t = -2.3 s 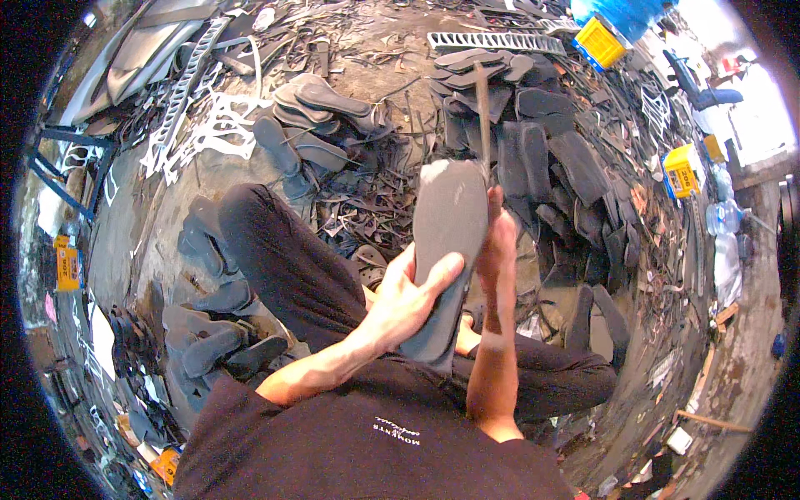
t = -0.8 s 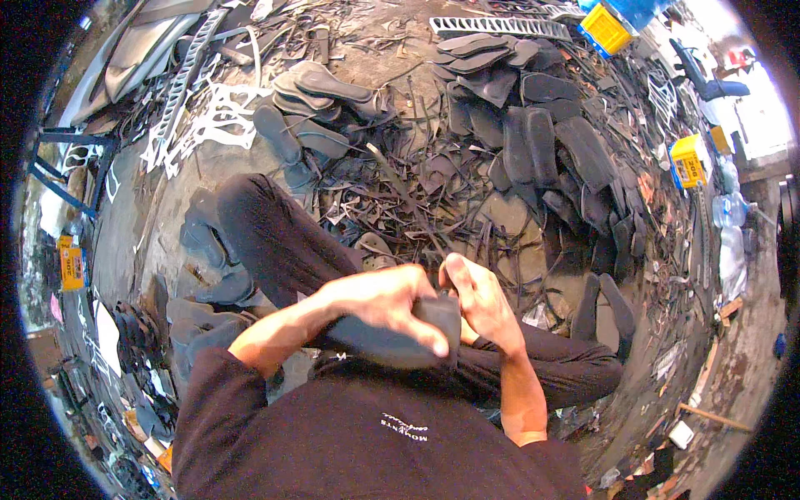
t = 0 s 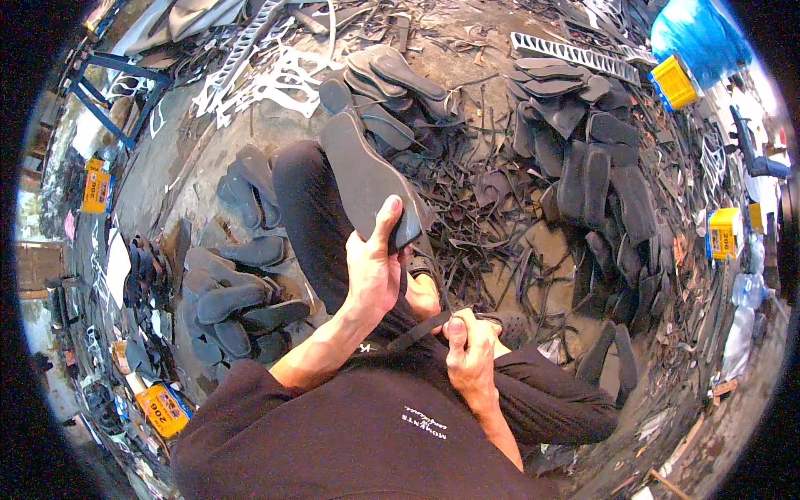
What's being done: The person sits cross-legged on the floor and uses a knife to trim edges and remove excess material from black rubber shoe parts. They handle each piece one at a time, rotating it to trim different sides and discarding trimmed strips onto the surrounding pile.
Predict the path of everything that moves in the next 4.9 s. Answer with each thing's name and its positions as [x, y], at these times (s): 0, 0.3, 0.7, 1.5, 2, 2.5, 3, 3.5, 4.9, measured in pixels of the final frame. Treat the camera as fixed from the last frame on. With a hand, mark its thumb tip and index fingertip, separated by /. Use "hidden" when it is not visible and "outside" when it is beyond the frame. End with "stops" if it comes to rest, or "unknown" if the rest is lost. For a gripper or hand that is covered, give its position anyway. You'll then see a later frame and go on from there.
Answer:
long knife with black handle: [428, 256] [405, 222] [385, 212] [455, 242] [487, 256] [489, 257] [441, 212] [413, 225] [495, 244]
black rubber sole: [369, 181] [362, 196] [354, 205] [426, 284] [434, 301] [449, 329] [396, 175] [378, 198] [250, 178]
left hand: [391, 202]/[389, 205] [380, 230]/[379, 229] [362, 245]/[366, 245] [435, 211]/[445, 221] [467, 243]/[474, 253] [501, 289]/[498, 294] [416, 199]/[417, 200] [395, 219]/[405, 222] [278, 226]/[253, 210]
right hand: [449, 313]/[448, 318] [419, 241]/[419, 254] [416, 254]/[418, 269] [454, 312]/[451, 299] [503, 313]/[507, 310] [539, 270]/[533, 301] [464, 272]/[458, 278] [438, 280]/[439, 285] [490, 245]/[498, 252]

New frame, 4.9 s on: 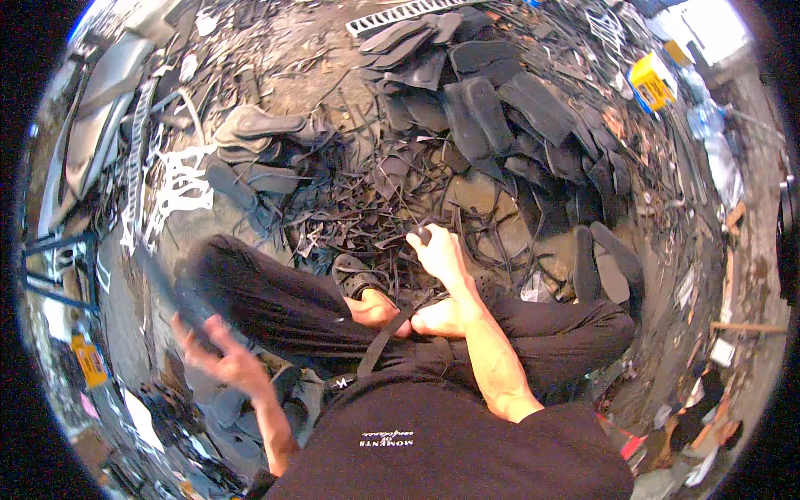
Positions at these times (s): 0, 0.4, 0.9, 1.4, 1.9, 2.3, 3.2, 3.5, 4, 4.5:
long knife with black handle: [419, 225] [514, 150] [476, 139] [433, 241] [421, 249] [406, 209] [393, 154] [387, 205] [370, 242] [389, 246]
black rubber sole: [175, 297] [221, 382] [207, 371] stops
black rubber sole: [465, 120] [465, 120] [434, 136] [380, 211] [385, 214] [387, 211] [357, 256] [339, 282] [358, 354] [288, 203]
black rubber sole: [489, 115] [489, 115] [458, 148] [417, 198] [418, 199] [419, 196] [414, 229] stops
left hand: [217, 323]/[192, 321] [213, 386]/[207, 405] [353, 202]/[361, 200] [392, 210]/[377, 210] [396, 213]/[367, 205] [397, 209]/[369, 205] [351, 265]/[341, 235] [349, 241]/[350, 237] [413, 357]/[408, 332] [343, 238]/[309, 205]
right hand: [413, 229]/[427, 230] [477, 154]/[487, 166] [444, 177]/[456, 173] [437, 275]/[444, 276] [424, 290]/[438, 287] [411, 250]/[418, 245] [369, 225]/[366, 216] [426, 261]/[422, 264] [427, 281]/[426, 285] [414, 272]/[411, 270]

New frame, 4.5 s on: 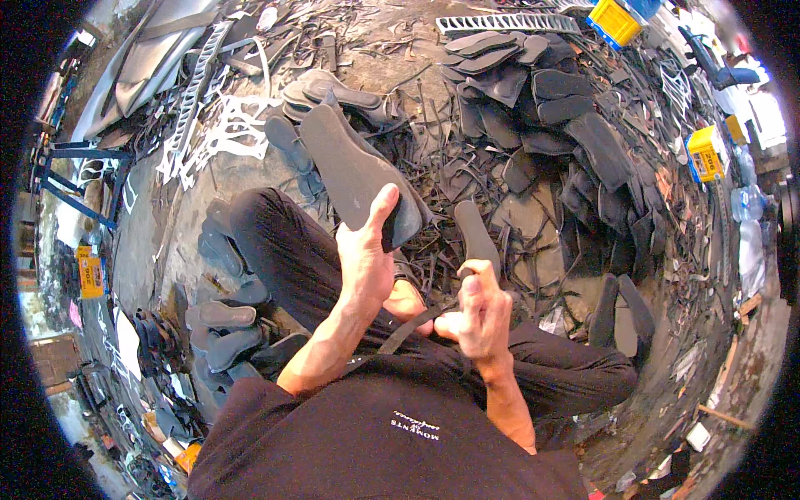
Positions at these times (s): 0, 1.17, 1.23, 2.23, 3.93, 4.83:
long knife with black handle: [448, 244] [540, 143] [541, 143] [459, 242] [540, 189] [471, 216]
black rubber sole: [359, 175] [473, 276] [464, 271] [425, 321] [426, 182] [311, 194]
left hand: [401, 224]/[379, 182] [471, 338]/[477, 307] [466, 336]/[471, 307] [464, 279]/[474, 275] [433, 255]/[424, 227] [334, 234]/[341, 231]
right hand: [466, 274]/[461, 272] [527, 200]/[516, 210] [524, 207]/[511, 216] [518, 299]/[519, 304] [517, 252]/[492, 262] [460, 253]/[492, 227]

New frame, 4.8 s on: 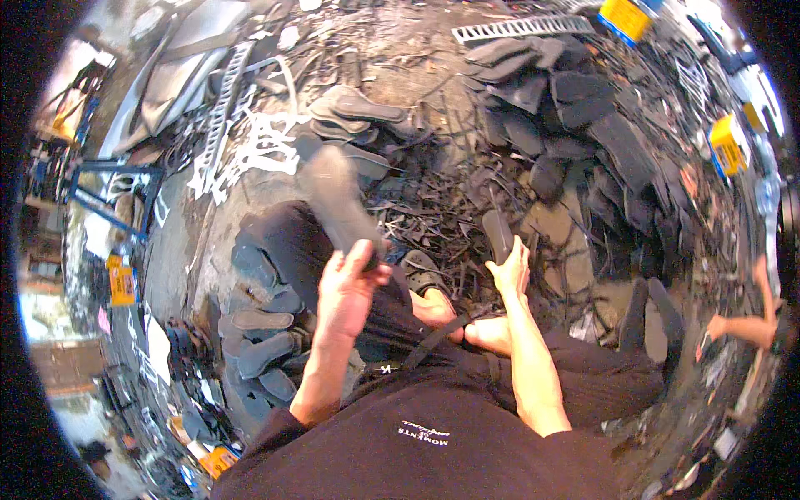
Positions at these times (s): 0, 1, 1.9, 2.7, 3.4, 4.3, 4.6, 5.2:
long knife with black handle: [500, 225] [538, 177] [516, 206] [493, 278] [483, 280] [601, 177] [431, 205] [400, 260]
black rubber sole: [340, 206] [254, 245] stops
black rubber sole: [498, 237] [481, 227] [473, 268] [438, 306] [429, 319] [434, 240] [367, 210] [359, 238]
left hand: [364, 244]/[370, 241] [335, 217]/[322, 200] [488, 267]/[486, 254] [451, 244]/[465, 253] [450, 276]/[466, 283] [400, 222]/[429, 211] [371, 205]/[375, 207] [362, 238]/[367, 236]
right hand: [490, 262]/[521, 235] [504, 221]/[510, 223] [520, 238]/[516, 242] [512, 324]/[514, 314] [520, 333]/[528, 320] [532, 238]/[536, 233] [433, 270]/[437, 270] [428, 293]/[435, 306]

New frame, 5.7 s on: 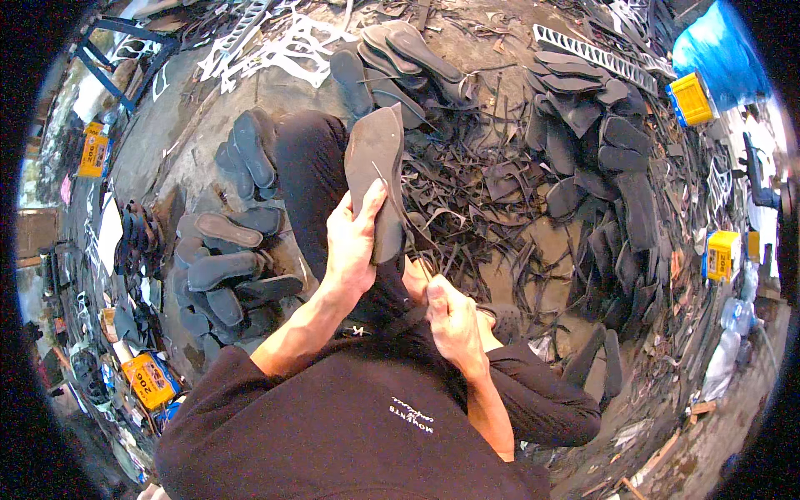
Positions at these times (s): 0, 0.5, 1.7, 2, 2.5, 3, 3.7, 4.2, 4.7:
long knife with black handle: [405, 227] [483, 133] [507, 249] [482, 237] [578, 228] [538, 198] [541, 171] [633, 186] [506, 245]
black rubber sole: [376, 182] [439, 221] [425, 254] [416, 289] [484, 202] [473, 188] [235, 201] [233, 224] [232, 275]
black rubber sole: [565, 197] [565, 197] [565, 197] [565, 197] [565, 197] [565, 197] [565, 197] [534, 222] [480, 169]
left hand: [380, 185]/[384, 185] [445, 224]/[444, 221] [480, 263]/[480, 244] [477, 309]/[474, 294] [474, 225]/[505, 202] [445, 235]/[449, 222] [251, 173]/[254, 180] [459, 223]/[496, 168] [486, 174]/[492, 183]
right hand: [428, 279]/[421, 271] [476, 177]/[459, 197] [539, 308]/[513, 324] [518, 298]/[501, 321] [569, 267]/[525, 260] [503, 236]/[496, 228] [535, 202]/[556, 198] [588, 228]/[586, 234] [513, 307]/[487, 313]

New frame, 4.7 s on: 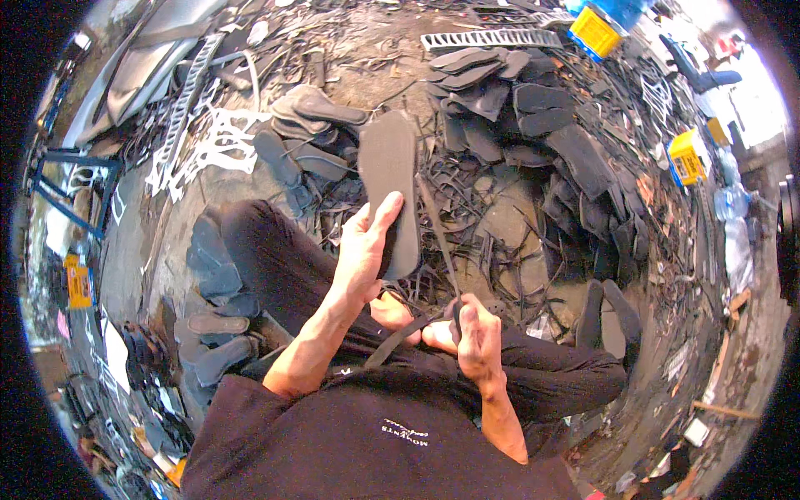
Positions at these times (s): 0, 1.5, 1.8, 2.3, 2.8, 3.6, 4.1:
long knife with black handle: [441, 250] [445, 239] [449, 210] [452, 256] [424, 220] [325, 223] [333, 213]
black rubber sole: [391, 194] [404, 291] [401, 292] [384, 278] [294, 201] [303, 235] [313, 249]
left hand: [394, 197]/[407, 201] [418, 217]/[417, 224] [428, 234]/[423, 232] [424, 276]/[415, 265] [330, 206]/[323, 199] [320, 270]/[323, 263] [322, 285]/[329, 274]
right hand: [468, 301]/[453, 316] [457, 276]/[454, 285] [453, 231]/[450, 247] [473, 284]/[468, 308] [451, 267]/[439, 289] [355, 240]/[363, 260] [341, 220]/[352, 229]

